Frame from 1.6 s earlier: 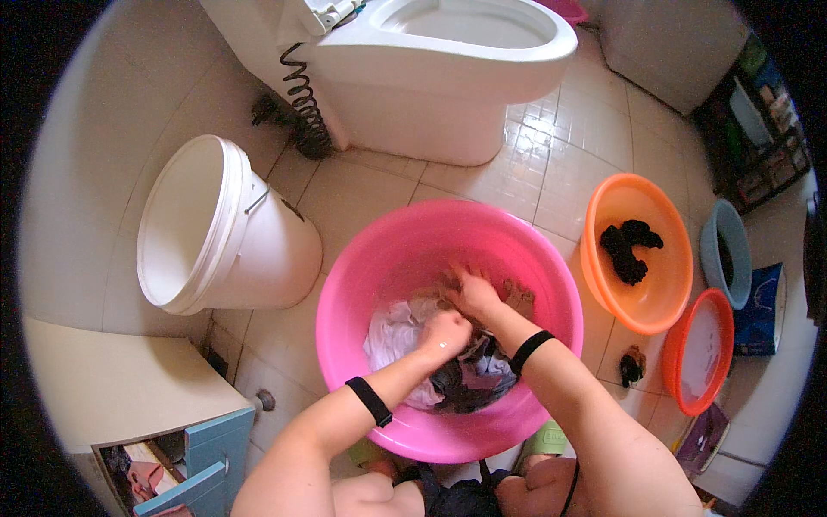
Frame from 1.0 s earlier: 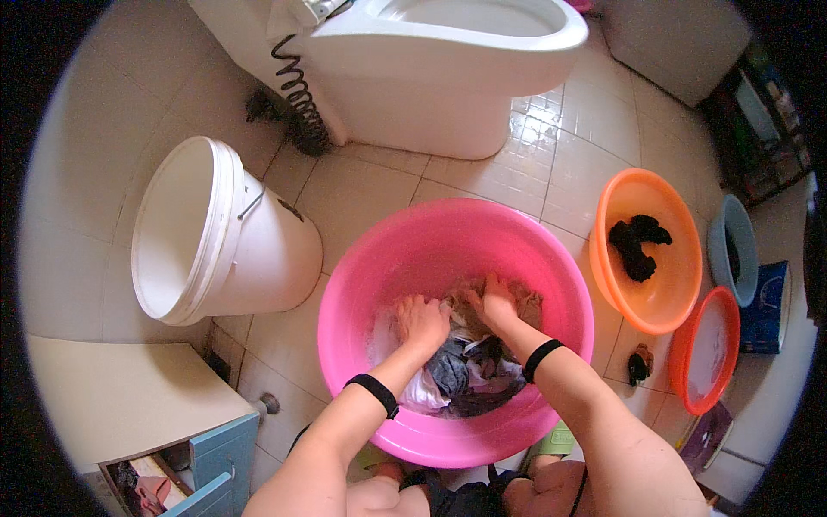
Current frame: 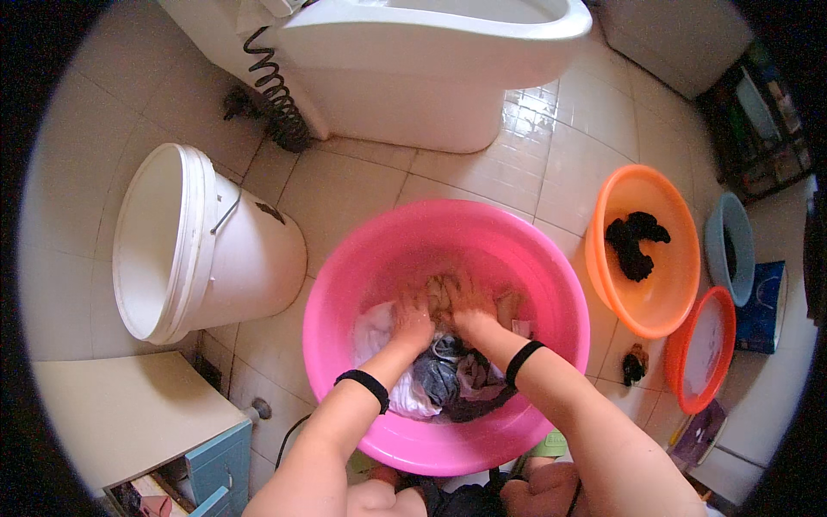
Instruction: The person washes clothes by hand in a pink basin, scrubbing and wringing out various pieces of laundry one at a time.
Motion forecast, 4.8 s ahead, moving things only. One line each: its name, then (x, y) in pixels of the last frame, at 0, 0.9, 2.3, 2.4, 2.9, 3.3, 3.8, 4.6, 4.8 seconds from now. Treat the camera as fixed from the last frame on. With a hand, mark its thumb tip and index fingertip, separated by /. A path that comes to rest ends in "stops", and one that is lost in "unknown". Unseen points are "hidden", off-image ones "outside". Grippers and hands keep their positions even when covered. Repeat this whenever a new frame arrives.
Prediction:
beige garment: (446, 300) (440, 308) (469, 298) (460, 306) (443, 286) (444, 245) (418, 285) (428, 260) (442, 287)
left hand: (432, 320)/(419, 287) (416, 282)/(417, 279) (421, 336)/(420, 306) (410, 324)/(409, 306) (430, 310)/(425, 271) (361, 253)/(372, 242) (429, 302)/(432, 265) (374, 267)/(374, 249) (428, 301)/(401, 258)
right hand: (444, 313)/(448, 279) (450, 274)/(461, 268) (498, 235)/(521, 233) (465, 266)/(482, 251) (452, 281)/(453, 265) (506, 229)/(520, 200) (418, 305)/(409, 261) (475, 239)/(477, 221) (461, 279)/(470, 251)

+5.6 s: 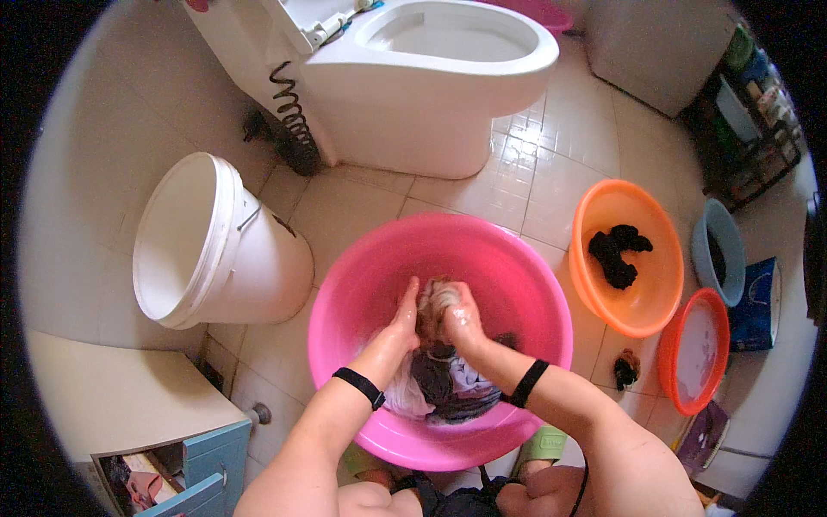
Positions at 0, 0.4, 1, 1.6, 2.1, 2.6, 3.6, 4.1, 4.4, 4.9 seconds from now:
beige garment: (435, 308) (433, 306) (429, 307) (426, 306) (434, 315) (446, 299) (420, 299) (446, 271) (432, 281) (411, 305)
left hand: (426, 279)/(442, 291) (415, 297)/(424, 298) (444, 325)/(435, 300) (423, 287)/(435, 290) (428, 337)/(422, 300) (436, 317)/(426, 284) (417, 352)/(407, 332) (423, 305)/(402, 271) (387, 299)/(378, 285) (425, 338)/(411, 320)
right hand: (450, 300)/(445, 292) (433, 289)/(439, 278) (449, 333)/(453, 327) (433, 323)/(437, 303) (450, 330)/(452, 294) (450, 307)/(452, 291) (454, 311)/(457, 300) (461, 280)/(447, 247) (474, 266)/(470, 250) (456, 331)/(452, 309)

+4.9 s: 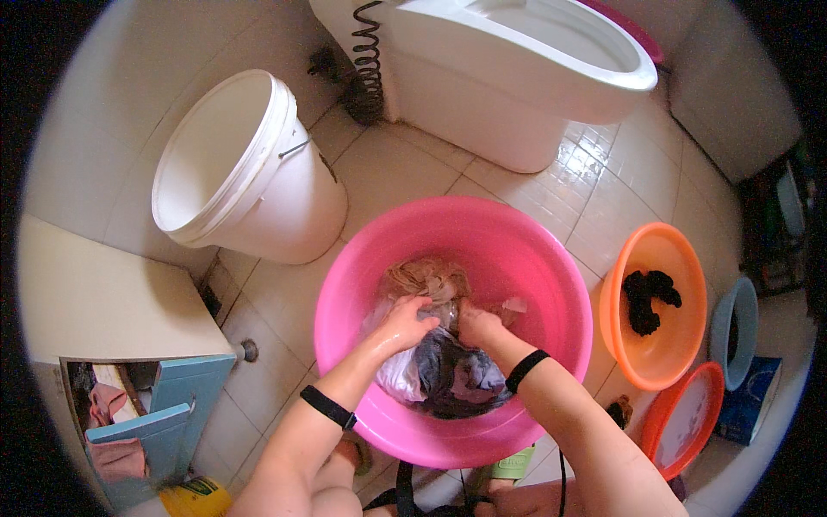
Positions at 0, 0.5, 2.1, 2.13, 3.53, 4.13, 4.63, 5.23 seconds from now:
beige garment: (432, 283) (476, 278) (500, 274) (494, 270) (492, 239) (478, 272) (475, 287) (498, 302)
left hand: (437, 321)/(428, 298) (445, 312)/(432, 256) (451, 279)/(453, 251) (448, 270)/(450, 245) (462, 252)/(474, 212) (476, 288)/(469, 209) (441, 259)/(468, 249) (458, 334)/(474, 252)
right hand: (468, 323)/(470, 299) (496, 307)/(490, 261) (527, 280)/(530, 242) (533, 273)/(536, 232) (557, 255)/(541, 232) (556, 248)/(491, 246) (503, 263)/(511, 247) (530, 252)/(513, 259)

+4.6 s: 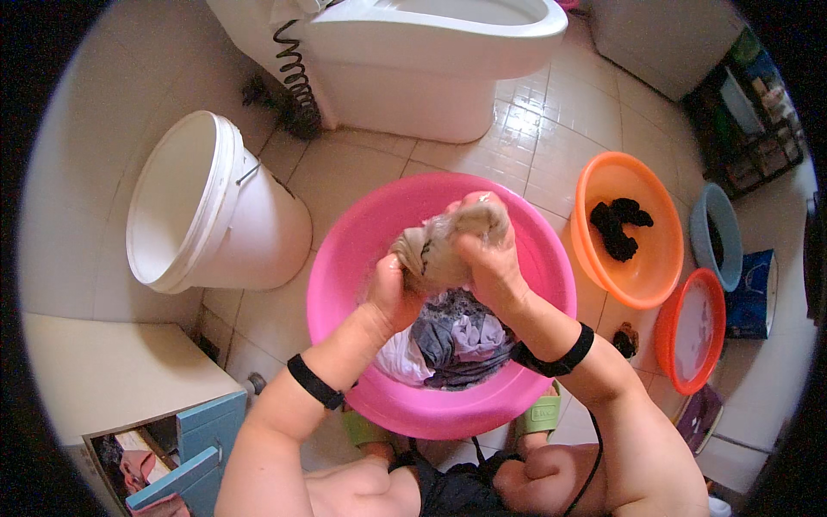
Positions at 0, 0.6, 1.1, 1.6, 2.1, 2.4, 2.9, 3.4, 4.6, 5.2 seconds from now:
beige garment: (442, 248) (469, 261) (437, 241) (407, 297) (434, 358) (433, 365) (436, 355) (613, 226) stops
dark gray garment: (442, 340) (442, 340) (442, 340) (442, 340) (442, 340) (442, 340) (442, 340) (442, 340) (435, 306) (458, 312)
left hand: (407, 238)/(429, 222) (444, 303)/(435, 222) (450, 280)/(429, 245) (417, 237)/(446, 249) (475, 344)/(462, 354) (476, 352)/(463, 359) (475, 339)/(466, 341) (461, 304)/(455, 291) (390, 260)/(389, 249) (419, 322)/(434, 306)
right hand: (462, 222)/(465, 206) (488, 210)/(473, 220) (467, 205)/(446, 219) (419, 297)/(424, 264) (403, 419)/(401, 410) (409, 410)/(412, 405) (415, 392)/(415, 387) (571, 225)/(564, 200) (460, 361)/(454, 345) (490, 290)/(489, 289)

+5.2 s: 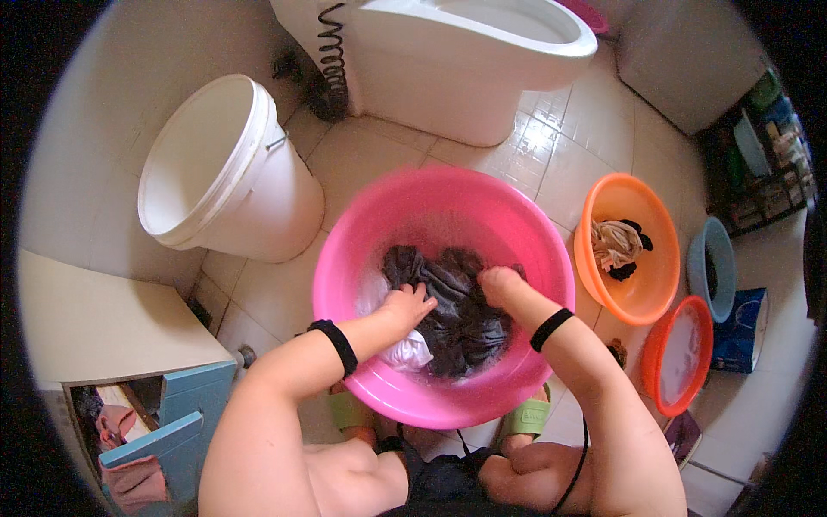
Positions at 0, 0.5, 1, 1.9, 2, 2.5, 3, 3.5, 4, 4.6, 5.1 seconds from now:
dark gray garment: (452, 308) (453, 297) (403, 278) (387, 220) (394, 219) (403, 232) (445, 218) (442, 260) (438, 255) (445, 246) (439, 243)
lavender garment: (476, 332) (476, 332) (447, 275) (451, 279) (440, 321) (465, 337) stops
left hand: (412, 314)/(428, 300) (421, 276)/(416, 277) (375, 221)/(392, 242) (308, 166)/(347, 156) (315, 168)/(351, 157) (338, 180)/(373, 175) (408, 225)/(398, 179) (424, 313)/(446, 261) (421, 292)/(441, 252) (394, 238)/(394, 223) (404, 245)/(413, 228)
right hand: (483, 291)/(482, 290) (427, 354)/(428, 346) (443, 309)/(460, 290) (439, 327)/(435, 318) (443, 348)/(440, 340) (449, 253)/(472, 195) (501, 227)/(491, 195) (449, 315)/(451, 266) (451, 298)/(445, 258) (506, 231)/(506, 221) (482, 238)/(480, 228)

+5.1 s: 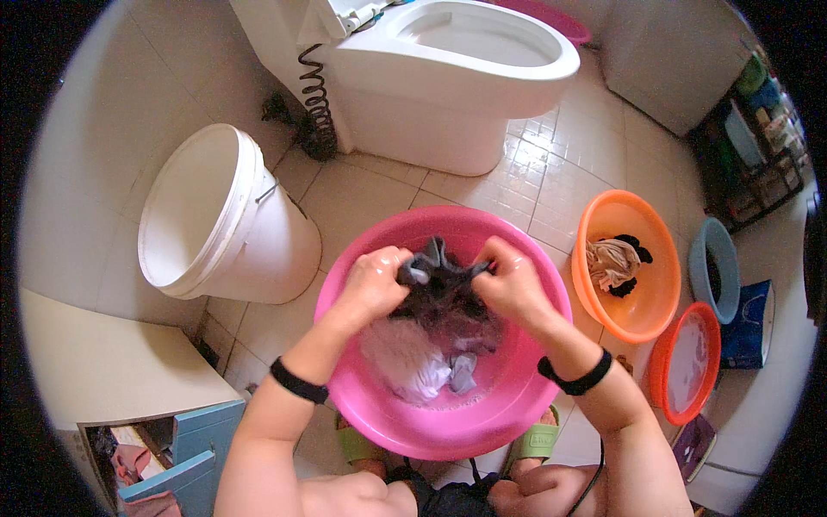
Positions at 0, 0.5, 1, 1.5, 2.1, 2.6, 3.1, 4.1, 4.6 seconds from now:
dark gray garment: (442, 284) (440, 306) (446, 297) (438, 341) (442, 290) (447, 302) (450, 299) (449, 295) (456, 277)
left hand: (408, 285)/(417, 268) (427, 328)/(442, 291) (423, 324)/(434, 291) (424, 356)/(433, 330) (409, 310)/(394, 273) (443, 328)/(431, 285) (425, 333)/(429, 296) (436, 337)/(445, 289) (442, 309)/(440, 276)
right hand: (485, 275)/(483, 265) (458, 348)/(449, 301) (460, 336)/(452, 299) (439, 367)/(447, 322) (475, 290)/(474, 264) (455, 320)/(452, 286) (482, 325)/(478, 287) (463, 348)/(462, 294) (465, 311)/(461, 282)

